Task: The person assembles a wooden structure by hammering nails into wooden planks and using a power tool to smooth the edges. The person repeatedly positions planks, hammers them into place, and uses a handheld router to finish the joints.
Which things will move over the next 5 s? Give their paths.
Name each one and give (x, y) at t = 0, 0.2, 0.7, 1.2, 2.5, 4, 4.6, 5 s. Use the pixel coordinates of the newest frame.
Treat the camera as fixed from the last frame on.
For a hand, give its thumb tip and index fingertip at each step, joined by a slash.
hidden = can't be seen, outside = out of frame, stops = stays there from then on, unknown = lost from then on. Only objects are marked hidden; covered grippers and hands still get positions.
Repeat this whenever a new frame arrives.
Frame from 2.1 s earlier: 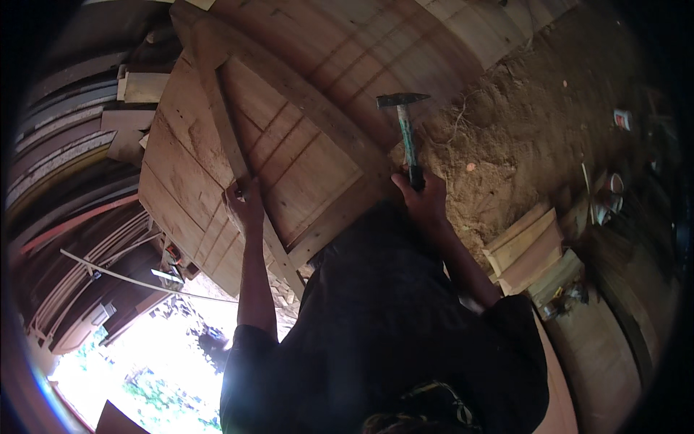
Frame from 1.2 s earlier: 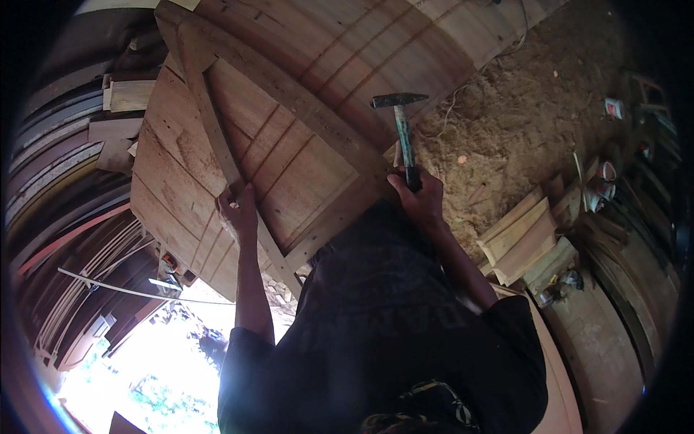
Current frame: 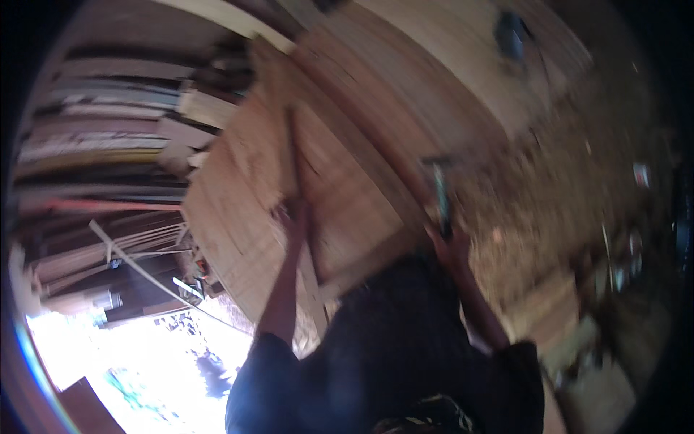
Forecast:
hammer with green handle: (441, 193) (447, 193) (442, 198) (398, 229) (412, 184) (407, 175) (381, 112) (351, 101)
triangular wooden guide frame: (347, 139) (367, 148) (362, 145) (364, 145) (352, 125) (354, 133) stops
left hand: (311, 201)/(290, 196) (311, 192)/(290, 186) (308, 191)/(287, 185) (310, 191)/(289, 186) (316, 190)/(294, 185) (309, 158)/(291, 155) stops
right hand: (432, 227)/(443, 226) (433, 228)/(445, 230) (433, 231)/(448, 220) (418, 263)/(414, 236) (417, 216)/(429, 210) (415, 204)/(428, 200) (379, 133)/(386, 112) (344, 106)/(351, 93)

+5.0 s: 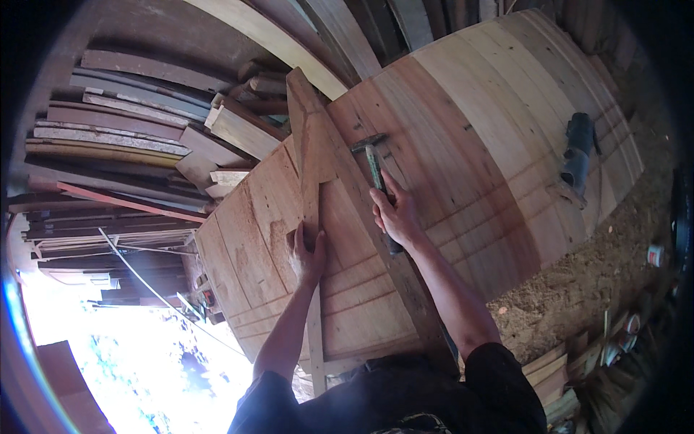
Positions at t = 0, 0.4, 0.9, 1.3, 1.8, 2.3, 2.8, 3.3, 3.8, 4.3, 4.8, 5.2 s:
hammer with green handle: (378, 182) (375, 178) (346, 168) (331, 155) (346, 174) (484, 288) (509, 326) (482, 342) (468, 342) (466, 340) (446, 342) (448, 332)
triangular wooden guide frame: (371, 215) (371, 210) (385, 211) (388, 208) (394, 214) (422, 242) (402, 259) (390, 254) (391, 253) (391, 250) (402, 255) (406, 256)
left hand: (322, 234)/(301, 222) (323, 236)/(302, 221) (331, 233)/(315, 214) (332, 232)/(316, 213) (332, 230)/(316, 211) (332, 221)/(312, 202) (377, 322)/(355, 291) (382, 334)/(375, 310) (377, 336)/(373, 309) (379, 336)/(375, 309) (389, 332)/(384, 308) (390, 332)/(389, 307)
right hand: (370, 191)/(379, 170) (372, 188)/(379, 166) (384, 199)/(380, 164) (380, 189)/(366, 157) (388, 197)/(377, 168) (479, 305)/(484, 312) (493, 339)/(494, 346) (471, 354)/(474, 352) (461, 351)/(465, 348) (461, 349)/(466, 347) (462, 342)/(469, 331) (465, 333)/(474, 326)

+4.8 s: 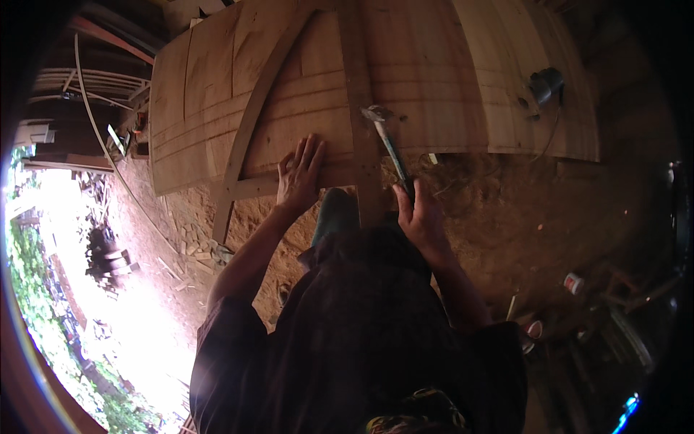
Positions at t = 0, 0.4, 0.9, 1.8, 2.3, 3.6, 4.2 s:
hammer with green handle: (391, 150) (396, 152) (391, 121) (380, 87) (447, 88) (468, 70) (468, 70)
triangular wooden guide frame: (359, 92) (367, 91) (366, 81) (365, 76) (367, 77) (365, 65) (354, 65)
blue handheld trim router: (542, 88) (542, 88) (542, 88) (542, 88) (542, 88) (549, 128) (415, 173)
left hand: (314, 178)/(320, 141) (315, 177)/(326, 141) (318, 179)/(328, 140) (322, 180)/(331, 142) (322, 181)/(330, 141) (333, 180)/(329, 135) (426, 96)/(455, 118)
right hand: (396, 190)/(406, 183) (399, 188)/(409, 186) (396, 158)/(408, 152) (388, 123)/(403, 120) (440, 98)/(442, 106) (542, 137)/(525, 129) (386, 208)/(420, 164)

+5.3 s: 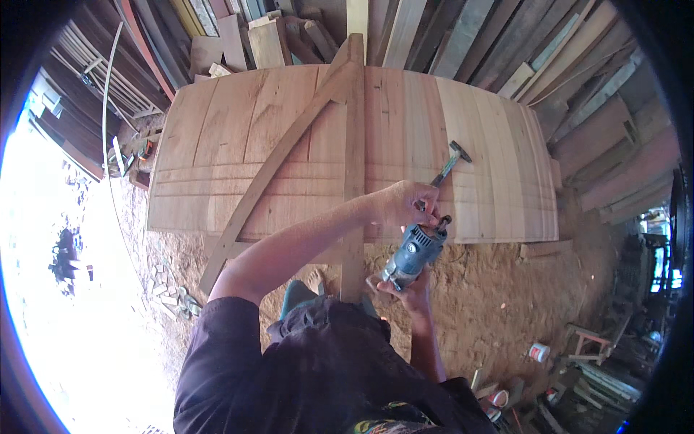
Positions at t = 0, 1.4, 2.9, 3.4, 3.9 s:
blue handheld trim router: (413, 254) (389, 126) (420, 158) (410, 156) (394, 140)
left hand: (434, 224)/(429, 216) (357, 172)/(346, 151) (362, 184)/(353, 164) (359, 182)/(348, 160) (358, 140)/(353, 121)
right hand: (379, 286)/(396, 260) (374, 152)/(389, 138) (371, 169)/(413, 144) (381, 174)/(402, 148) (369, 164)/(391, 145)

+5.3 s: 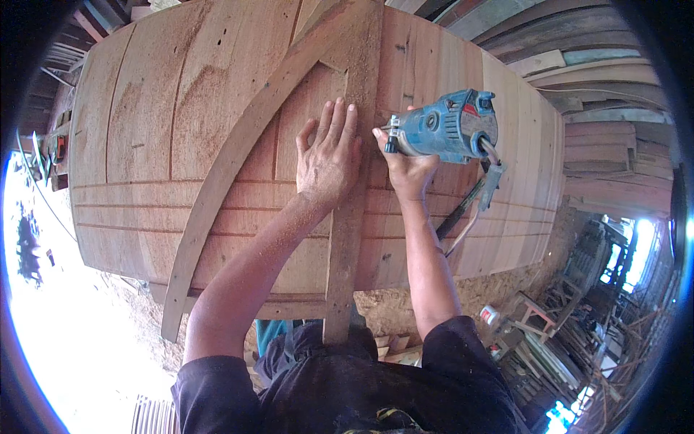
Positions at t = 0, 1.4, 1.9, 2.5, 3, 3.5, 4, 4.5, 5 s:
triangular wooden guide frame: (356, 146) (358, 144) (359, 133) (359, 129) (359, 131) (359, 131) (360, 127) stops
blue handheld trim router: (442, 129) (447, 71) (448, 60) (446, 49) (449, 46) (446, 41) (447, 32) (447, 15) (447, 8)
left hand: (355, 141)/(350, 107) (371, 156)/(355, 107) (371, 158)/(354, 109) (371, 158)/(353, 109) (324, 140)/(305, 90) (282, 113)/(261, 81) stops
right hand: (374, 136)/(407, 113) (384, 83)/(406, 71) (386, 74)/(409, 63) (385, 62)/(416, 48) (388, 60)/(421, 47) (387, 54)/(413, 44) (388, 45)/(425, 33) (390, 31)/(431, 17) (389, 24)/(429, 11)

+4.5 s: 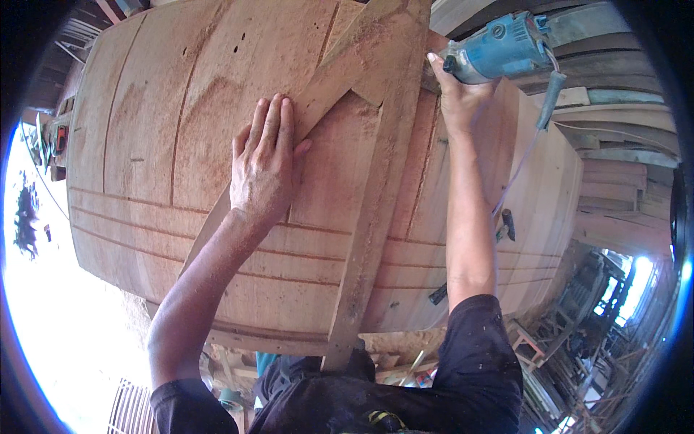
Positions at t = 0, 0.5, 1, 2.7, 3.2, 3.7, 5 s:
triangular wooden guide frame: (387, 168) (387, 167) (387, 164) (376, 212) (372, 207) (368, 203) hidden
blue handheld trim router: (494, 51) (496, 42) (495, 27) (479, 245) (470, 267) (466, 278) (500, 33)
right hand: (429, 59)/(476, 49) (430, 50)/(474, 41) (435, 32)/(473, 28) (412, 238)/(456, 212) (412, 253)/(473, 227) (405, 252)/(466, 231) (439, 35)/(484, 28)

